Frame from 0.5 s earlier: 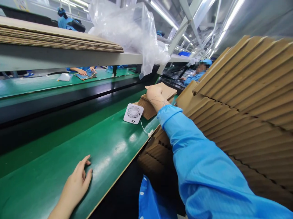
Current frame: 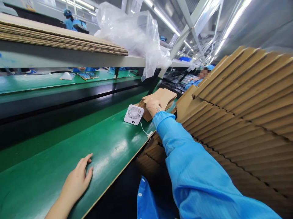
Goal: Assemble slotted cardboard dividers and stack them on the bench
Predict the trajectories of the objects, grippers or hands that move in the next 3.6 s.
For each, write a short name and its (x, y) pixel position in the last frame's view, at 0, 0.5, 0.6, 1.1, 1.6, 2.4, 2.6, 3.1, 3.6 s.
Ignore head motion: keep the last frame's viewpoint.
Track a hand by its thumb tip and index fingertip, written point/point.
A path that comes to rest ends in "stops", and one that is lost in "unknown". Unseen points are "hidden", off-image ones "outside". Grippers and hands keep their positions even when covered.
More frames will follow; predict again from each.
long slotted cardboard divider strip: (159, 91) (153, 87) (152, 87) (118, 102) (55, 131) (69, 130) (65, 132) (65, 135) (58, 138)
left hand: (91, 166)/(92, 156) (91, 167)/(93, 156) (91, 168)/(93, 157) (85, 164)/(85, 156) outside outside outside outside outside

